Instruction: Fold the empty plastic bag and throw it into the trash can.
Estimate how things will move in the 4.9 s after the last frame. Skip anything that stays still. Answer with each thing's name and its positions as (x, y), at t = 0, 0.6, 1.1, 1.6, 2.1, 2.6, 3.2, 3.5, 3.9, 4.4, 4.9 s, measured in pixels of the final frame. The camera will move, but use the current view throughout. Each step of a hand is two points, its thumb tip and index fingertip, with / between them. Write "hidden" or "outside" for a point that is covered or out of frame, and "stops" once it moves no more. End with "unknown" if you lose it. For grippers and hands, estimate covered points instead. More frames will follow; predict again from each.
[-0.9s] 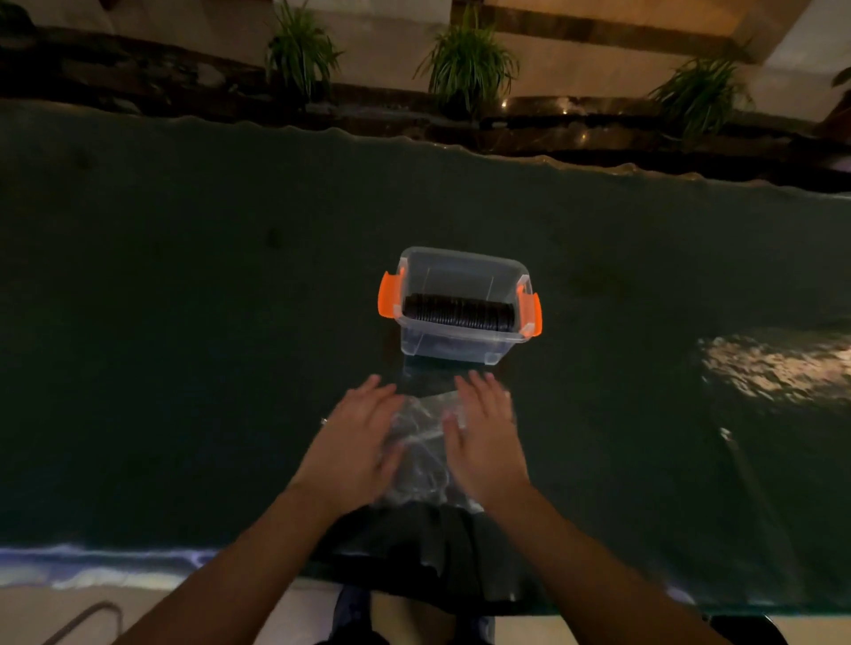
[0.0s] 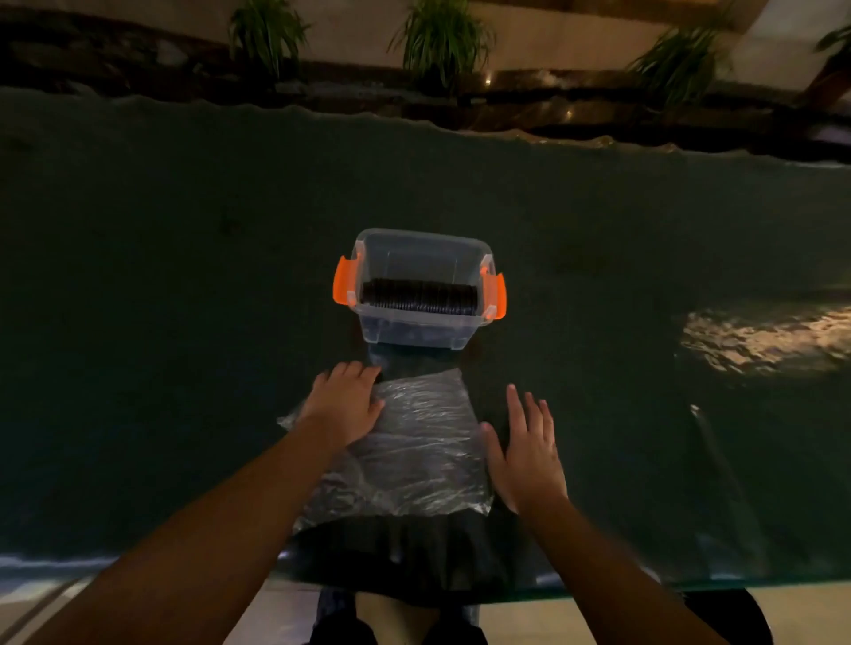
clear plastic bag: (399, 448) (385, 394) (295, 302) (297, 199) (277, 73) outside (272, 241) (646, 204) outside outside outside
left hand: (381, 396)/(375, 368) (365, 300)/(363, 311) (199, 192)/(162, 102) (162, 210)/(134, 186) (288, 112)/(318, 101) outside (344, 200)/(381, 183) (664, 174)/(654, 149) outside outside outside
right hand: (486, 424)/(516, 385) (507, 376)/(512, 368) (406, 274)/(402, 253) (433, 94)/(428, 115) outside (383, 26)/(353, 15) (389, 176)/(365, 49) (768, 138)/(651, 138) outside outside outside

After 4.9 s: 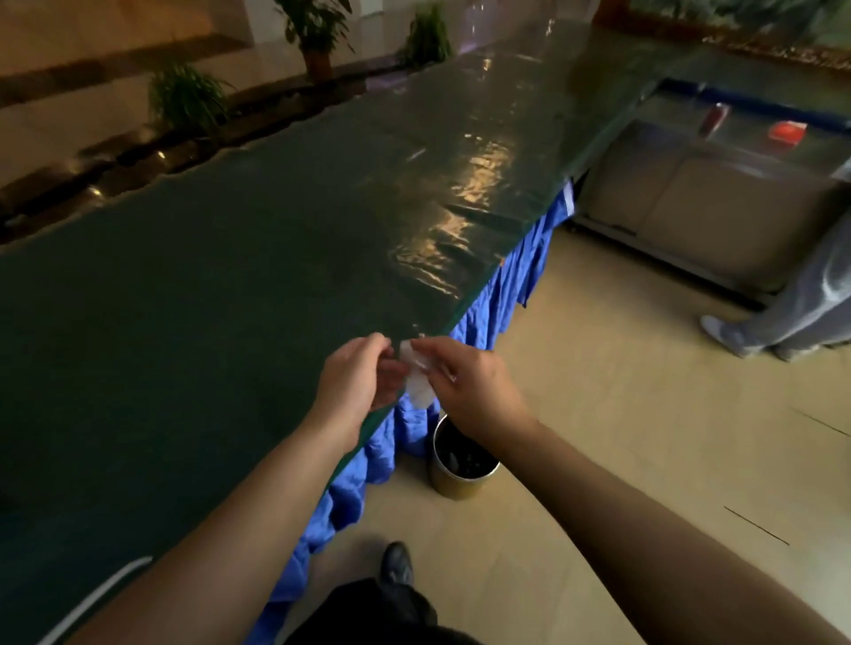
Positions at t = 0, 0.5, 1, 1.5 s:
clear plastic bag: (416, 375) (479, 374) (479, 418) (469, 445)
left hand: (383, 342)/(397, 357) (462, 374)/(441, 332) (462, 424)/(440, 396) (467, 435)/(446, 409)
right hand: (429, 363)/(412, 342) (487, 365)/(481, 363) (486, 413)/(484, 411) (463, 439)/(474, 435)

